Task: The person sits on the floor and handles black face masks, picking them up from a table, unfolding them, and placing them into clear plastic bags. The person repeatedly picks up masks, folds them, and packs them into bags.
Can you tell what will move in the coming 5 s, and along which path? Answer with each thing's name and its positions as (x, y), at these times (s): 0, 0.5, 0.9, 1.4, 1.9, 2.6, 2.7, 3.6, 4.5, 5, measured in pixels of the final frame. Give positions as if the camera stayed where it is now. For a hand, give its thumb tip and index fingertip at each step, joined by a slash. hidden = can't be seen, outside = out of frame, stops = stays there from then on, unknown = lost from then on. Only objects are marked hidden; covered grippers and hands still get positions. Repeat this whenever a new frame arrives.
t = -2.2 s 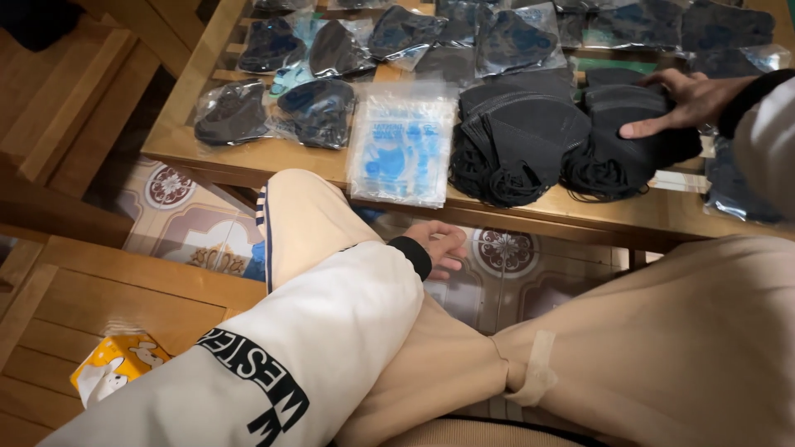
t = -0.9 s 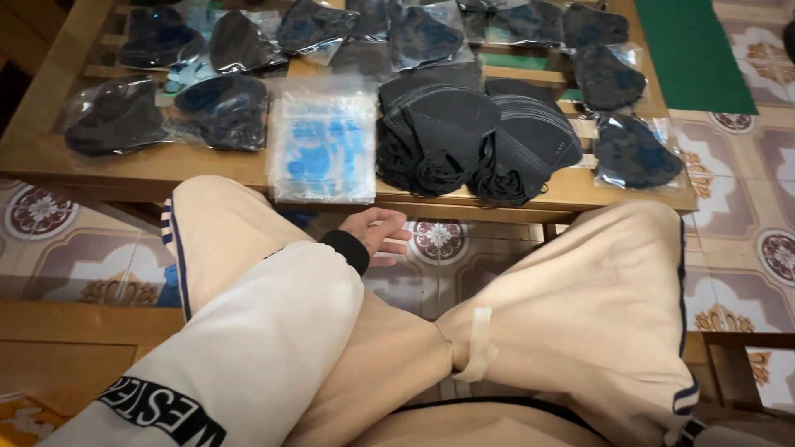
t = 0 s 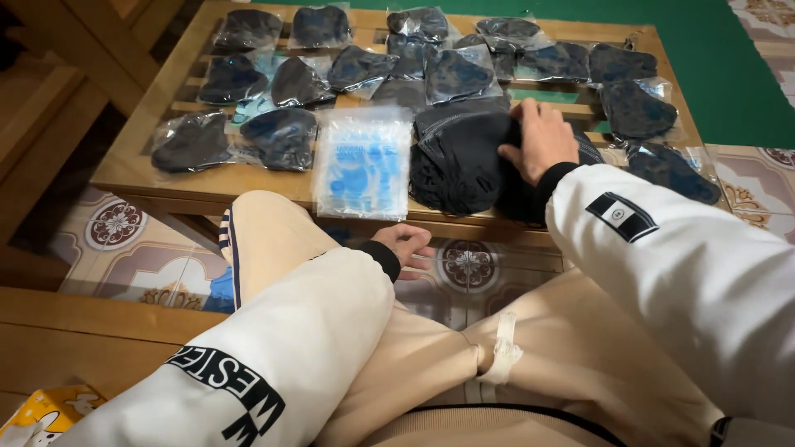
black face mask: (475, 143) (493, 151) (446, 220) (420, 219) (420, 220) (420, 218) (418, 215) hidden hidden hidden
black face mask: hidden hidden (473, 145) (473, 145) (473, 145) (487, 141) (496, 142) (443, 222) (444, 228) (423, 223)
left hand: (428, 237)/(427, 235) (434, 201)/(434, 205) (447, 203)/(431, 207) (405, 204)/(394, 212) (405, 209)/(393, 215) (414, 204)/(396, 208) (410, 199)/(395, 202) (414, 182)/(411, 207) (420, 166)/(445, 174) (409, 201)/(393, 212)
right hand: (502, 154)/(519, 116) (542, 133)/(540, 128) (479, 210)/(477, 200) (500, 169)/(502, 160) (491, 165)/(511, 119) (522, 126)/(526, 119) (537, 127)/(536, 121) (485, 210)/(489, 209) (470, 215)/(464, 217) (493, 188)/(493, 181)

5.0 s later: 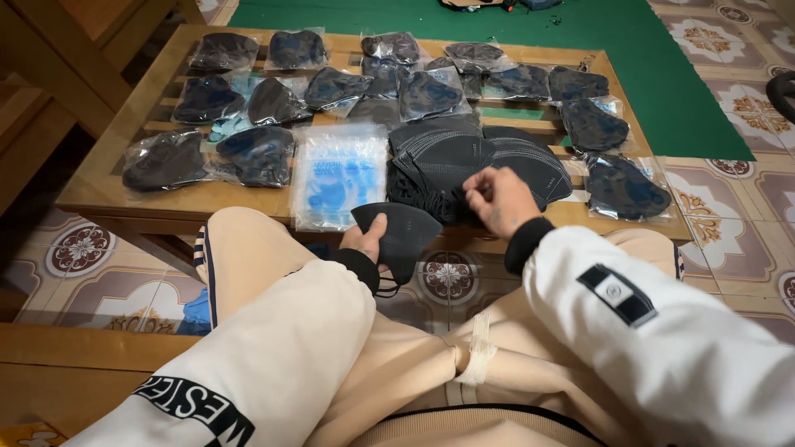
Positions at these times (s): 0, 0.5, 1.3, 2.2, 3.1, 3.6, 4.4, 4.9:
black face mask: (447, 161) (447, 161) (481, 170) (423, 237) (423, 240) (403, 226) stops
left hand: (387, 212)/(373, 225) (389, 209)/(374, 224) (379, 210)/(369, 223) (380, 169)/(396, 207) (386, 182)/(420, 190) (386, 209)/(372, 223) stops
right hand: (467, 198)/(466, 191) (466, 176)/(465, 165) (523, 154)/(519, 145) (458, 228)/(462, 227) (448, 221)/(441, 229) (458, 215)/(455, 210) (470, 183)/(466, 165) (484, 163)/(488, 148)

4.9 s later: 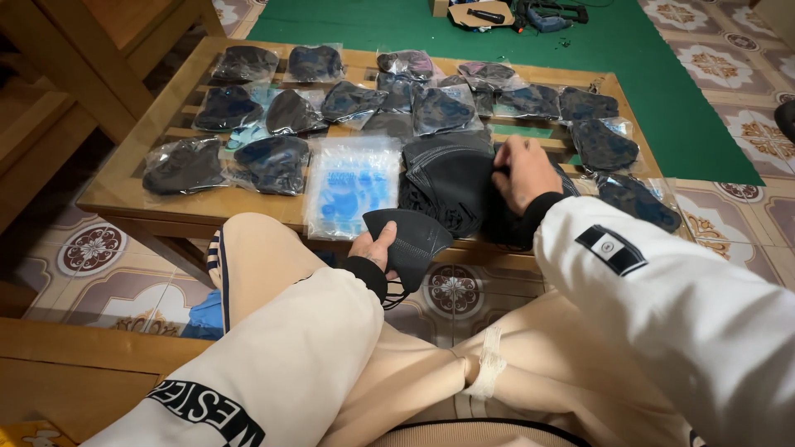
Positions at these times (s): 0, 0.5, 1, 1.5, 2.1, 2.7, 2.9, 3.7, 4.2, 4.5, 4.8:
black face mask: (460, 170) (481, 166) (434, 234) (430, 239) (432, 242) (431, 244) (422, 242) (417, 240) (415, 235) (410, 232) hidden
black face mask: hidden hidden (461, 173) (461, 173) (461, 173) (461, 173) (461, 173) (461, 173) (476, 173) (495, 188) (449, 237)
left hand: (399, 220)/(385, 233) (400, 218)/(382, 228) (395, 215)/(385, 222) (389, 182)/(419, 213) (392, 193)/(411, 186) (435, 218)/(428, 227) (420, 223)/(404, 233) (407, 220)/(392, 230) (401, 220)/(386, 229) stops
right hand: (496, 178)/(500, 164) (523, 150)/(523, 142) (477, 217)/(468, 211) (466, 227)/(471, 225) (458, 230)/(453, 241) (451, 222)/(447, 233) (449, 220)/(446, 225) (476, 200)/(474, 184) (509, 161)/(512, 140) (537, 176)/(533, 172) (491, 220)/(484, 212)

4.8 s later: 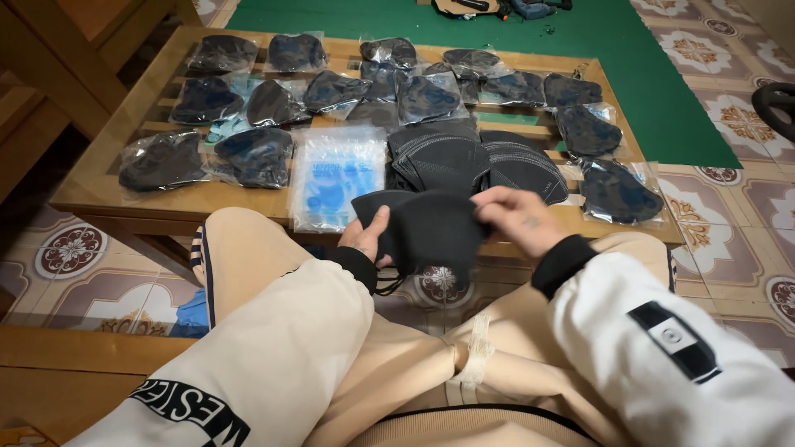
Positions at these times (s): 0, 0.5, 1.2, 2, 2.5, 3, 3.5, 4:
black face mask: (437, 228) (418, 230) (420, 236) (420, 238) (406, 230) (407, 231) (407, 230) (403, 225)
black face mask: (445, 161) (445, 161) (445, 161) (445, 161) (445, 161) (445, 161) (452, 162) (484, 152)
left hand: (391, 207)/(369, 219) (378, 211)/(374, 221) (422, 178)/(411, 203) (417, 210)/(410, 222) (392, 206)/(374, 221) (392, 210)/(378, 223) (392, 208)/(375, 224) (388, 204)/(376, 216)
right hand: (479, 210)/(471, 203) (453, 219)/(457, 216) (446, 218)/(442, 229) (443, 212)/(438, 223) (462, 185)/(462, 175) (464, 189)/(459, 176) (485, 154)/(491, 136) (516, 138)/(513, 128)

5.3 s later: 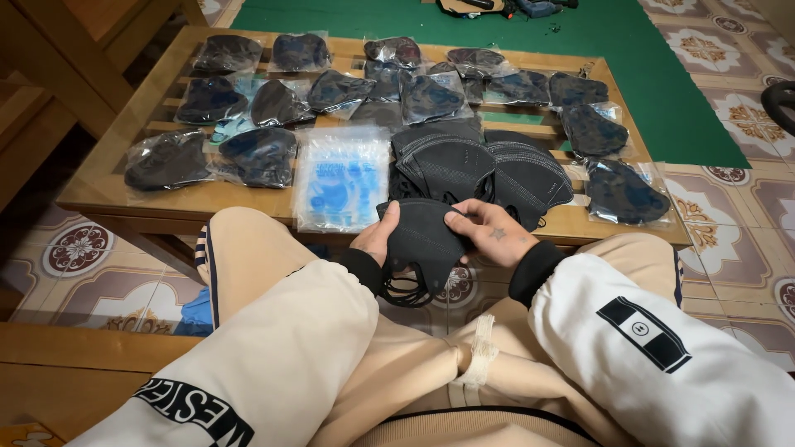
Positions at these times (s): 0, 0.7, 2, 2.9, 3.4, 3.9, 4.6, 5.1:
black face mask: (452, 165) (452, 165) (456, 160) (444, 226) (420, 227) (423, 230) (420, 230) (412, 223)
left hand: (401, 202)/(391, 219) (408, 191)/(416, 217) (397, 208)/(383, 218) (394, 205)/(374, 213) (403, 213)/(396, 210) (403, 198)/(388, 215) (373, 182)/(406, 179) (394, 208)/(387, 219)
right hand: (446, 218)/(445, 221) (446, 211)/(443, 219) (488, 155)/(491, 138) (481, 197)/(476, 193) (456, 210)/(462, 208) (455, 209)/(458, 203) (447, 209)/(441, 223) (455, 198)/(455, 198)

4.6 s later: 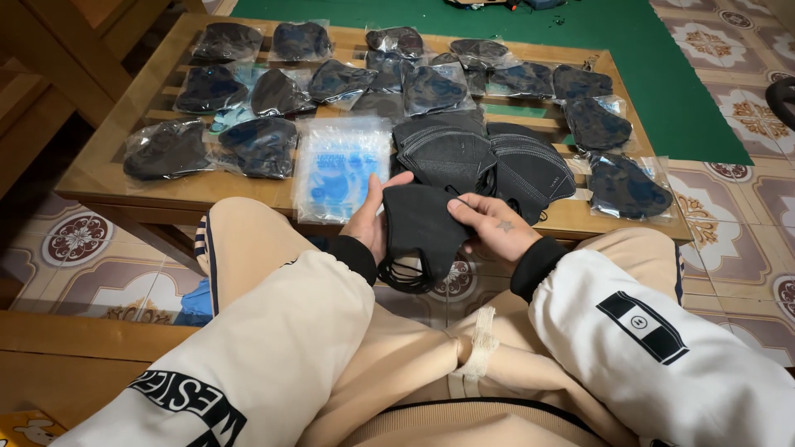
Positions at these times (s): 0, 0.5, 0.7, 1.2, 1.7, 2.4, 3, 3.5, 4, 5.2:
black face mask: (422, 223) (414, 216) (415, 216) (413, 218) (414, 217) (403, 206) hidden hidden hidden hidden
black face mask: (450, 150) (450, 150) (450, 150) (450, 150) (462, 153) (465, 227) (428, 222) (429, 228) (430, 229) (415, 220)
left hand: (375, 175)/(408, 172) (396, 201)/(389, 213) (397, 202)/(389, 214) (398, 200)/(387, 212) (397, 199)/(388, 211) (392, 200)/(382, 209) (404, 205)/(405, 205) (410, 201)/(399, 213) (392, 185)/(420, 180) (404, 203)/(389, 213)
right hand: (450, 202)/(444, 217) (458, 192)/(458, 191) (473, 177)/(474, 170) (465, 171)/(466, 156) (489, 139)/(493, 128) (490, 200)/(485, 193) (462, 214)/(468, 215) (457, 211)/(462, 209) (451, 212)/(444, 227) (459, 166)/(460, 157)

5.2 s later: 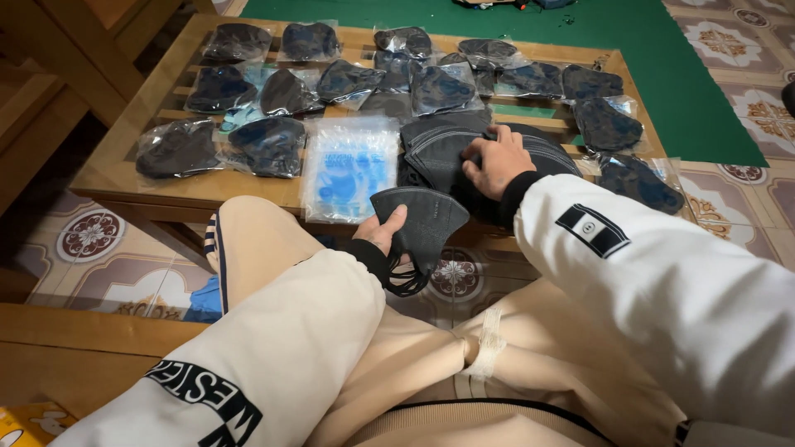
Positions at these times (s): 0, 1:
black face mask: (450, 153) (474, 137)
right hand: (466, 166)/(468, 157) (510, 126)/(508, 119)

